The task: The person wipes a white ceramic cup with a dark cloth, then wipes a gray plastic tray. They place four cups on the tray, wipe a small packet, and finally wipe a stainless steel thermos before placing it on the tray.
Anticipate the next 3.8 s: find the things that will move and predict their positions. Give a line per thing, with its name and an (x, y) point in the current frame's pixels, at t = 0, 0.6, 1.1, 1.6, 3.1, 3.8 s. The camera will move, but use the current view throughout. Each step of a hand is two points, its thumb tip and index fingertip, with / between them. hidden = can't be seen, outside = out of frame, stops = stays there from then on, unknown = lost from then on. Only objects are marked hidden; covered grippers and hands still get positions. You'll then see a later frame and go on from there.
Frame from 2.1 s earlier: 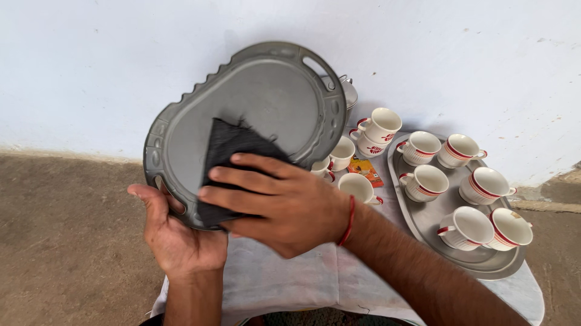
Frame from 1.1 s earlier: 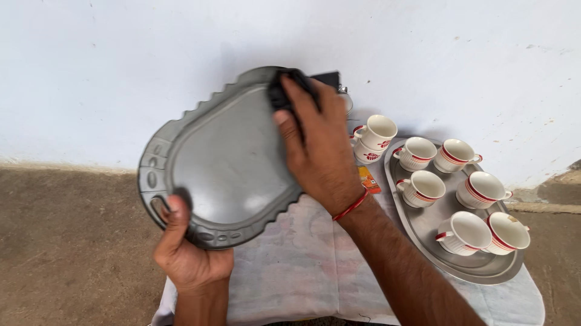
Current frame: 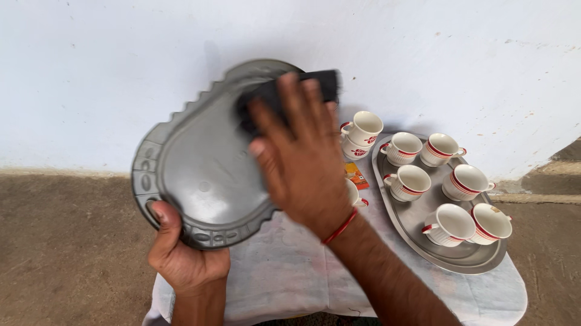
gray plastic oval tray: (229, 154) (240, 158) (234, 161) (261, 172) (319, 173) (322, 173)
dark cloth: (286, 100) (216, 121) (331, 130) (332, 85) (356, 132) (283, 177)
left hand: (155, 205)/(177, 178) (104, 225)/(169, 169) (116, 249)/(170, 204) (161, 217)/(159, 145) (244, 182)/(269, 171) (235, 192)/(269, 179)
right hand: (254, 147)/(255, 103) (207, 183)/(188, 141) (367, 66)/(315, 95) (350, 105)/(342, 77) (319, 165)/(350, 117) (296, 204)/(275, 182)

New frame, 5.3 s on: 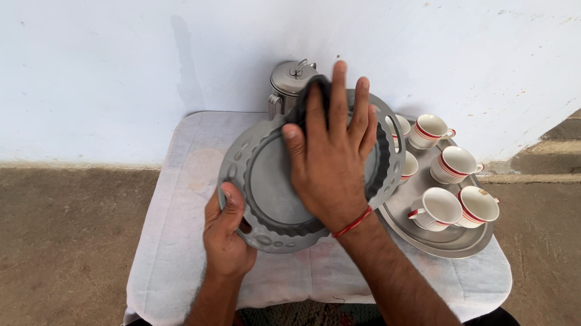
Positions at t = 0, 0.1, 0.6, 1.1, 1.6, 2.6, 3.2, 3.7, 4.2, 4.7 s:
gray plastic oval tray: (311, 170) (312, 168) (289, 159) (301, 168) (275, 146) (287, 156) (284, 157) (264, 153) (281, 161) (299, 186)
dark cloth: (313, 101) (310, 100) (337, 84) (220, 156) (257, 195) (240, 190) (247, 197) (309, 163) (383, 95) (374, 123)
left hand: (227, 189)/(254, 187) (230, 196)/(255, 185) (194, 187)/(229, 163) (201, 189)/(244, 170) (169, 187)/(206, 158) (190, 188)/(224, 180) (190, 190)/(221, 179) (175, 192)/(206, 169) (177, 191)/(214, 172) (203, 184)/(241, 180)
right hand: (292, 129)/(311, 92) (284, 132)/(302, 89) (315, 113)/(358, 66) (225, 198)/(220, 139) (276, 224)/(256, 194) (255, 213)/(233, 195) (268, 231)/(234, 215) (323, 189)/(306, 171) (383, 133)/(392, 99) (352, 142)/(336, 115)

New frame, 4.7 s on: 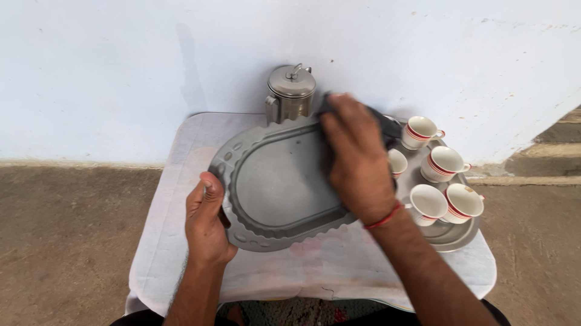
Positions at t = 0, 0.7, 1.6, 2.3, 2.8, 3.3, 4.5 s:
gray plastic oval tray: (295, 181) (290, 162) (266, 154) (273, 155) (274, 160) (299, 162) (277, 148)
dark cloth: (363, 122) (315, 137) (253, 174) (247, 175) (335, 113) (387, 95) (359, 62)
left hand: (206, 178)/(241, 175) (196, 175)/(229, 159) (172, 176)/(207, 161) (169, 180)/(208, 166) (181, 183)/(218, 166) (201, 185)/(157, 146) (169, 225)/(217, 180)
right hand: (344, 140)/(329, 115) (289, 172)/(292, 144) (246, 221)/(235, 204) (239, 239)/(235, 211) (310, 143)/(334, 103) (381, 86)/(370, 100) (379, 66)/(371, 81)

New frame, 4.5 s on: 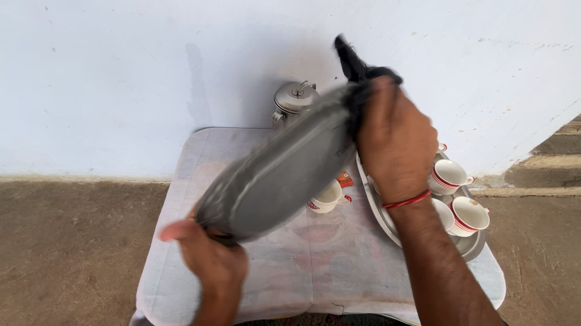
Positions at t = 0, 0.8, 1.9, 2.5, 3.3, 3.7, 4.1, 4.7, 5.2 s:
gray plastic oval tray: (283, 163) (269, 162) (269, 151) (242, 127) (255, 134) (262, 166) (278, 175) (281, 172) (294, 171)
dark cloth: (361, 80) (342, 106) (259, 110) (261, 182) (337, 187) (275, 148) (299, 165) (282, 151) (252, 191)
left hand: (176, 241)/(222, 195) (200, 196)/(228, 176) (194, 199)/(224, 179) (236, 212)/(228, 199) (215, 189)/(174, 155) (198, 196)/(197, 163) (213, 201)/(234, 183) (205, 200)/(222, 175) (212, 201)/(235, 183)
right hand: (382, 83)/(373, 97) (307, 133)/(329, 108) (232, 200)/(244, 131) (261, 191)/(272, 141) (361, 121)/(333, 138) (290, 130)/(288, 127) (292, 126)/(293, 107) (292, 172)/(272, 161) (257, 221)/(237, 216)

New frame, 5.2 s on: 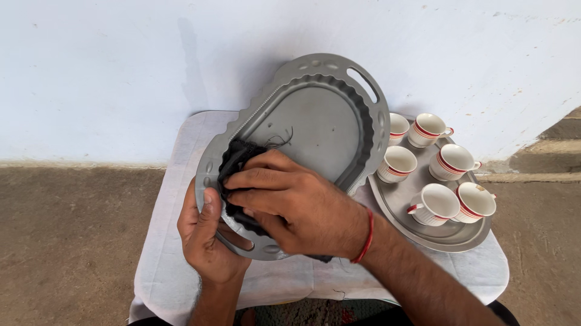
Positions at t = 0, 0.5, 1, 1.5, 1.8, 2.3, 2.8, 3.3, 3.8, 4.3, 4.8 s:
gray plastic oval tray: (292, 156) (297, 161) (300, 161) (294, 155) (294, 154) (249, 142) (250, 148) (259, 152) (206, 152) (195, 173) (206, 193)
dark cloth: (247, 177) (306, 120) (276, 112) (284, 78) (271, 82) (232, 182) (268, 136) (330, 120) (402, 151) (426, 161) (426, 161)
left hand: (204, 187)/(230, 168) (213, 194)/(238, 177) (196, 195)/(242, 209) (190, 197)/(225, 216) (198, 189)/(236, 204) (141, 195)/(185, 187) (142, 185)/(189, 168) (164, 183)/(202, 179) (121, 183)/(129, 157) (124, 195)/(127, 180) (159, 189)/(150, 204)
right hand: (252, 208)/(231, 203) (297, 119)/(296, 86) (283, 123)/(264, 94) (311, 102)/(288, 64) (267, 133)/(282, 68) (255, 231)/(241, 182) (267, 188)/(269, 146) (342, 136)/(344, 128) (403, 138)/(413, 134) (252, 198)/(252, 168) (243, 211)/(250, 188)

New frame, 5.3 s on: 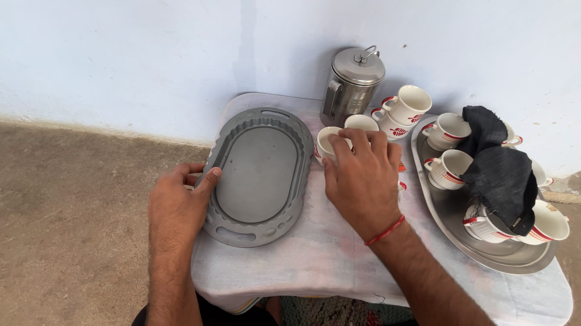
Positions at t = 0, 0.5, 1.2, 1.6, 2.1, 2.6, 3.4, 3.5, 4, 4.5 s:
white cup with red motif: (329, 144) (328, 141) (247, 137) (243, 134) (244, 131) stops
white cup with red motif: (378, 177) (378, 177) (378, 177) (378, 177) (378, 177) (378, 177) (377, 177) (374, 176) (297, 136) (280, 136)
left hand: (215, 174)/(202, 175) (213, 172)/(196, 170) (216, 180)/(219, 155) (214, 176)/(221, 155) (215, 175)/(225, 161) (230, 161)/(225, 151) (284, 165)/(283, 148) (280, 165)/(280, 149) (264, 166)/(263, 152) (263, 164)/(264, 150)
right hand: (327, 160)/(332, 141) (336, 152)/(332, 152) (268, 140)/(240, 127) (248, 149)/(247, 138) (250, 147)/(242, 134) (277, 157)/(276, 132) (364, 191)/(382, 184) (361, 190)/(377, 183) (289, 152)/(300, 141) (272, 154)/(283, 140)

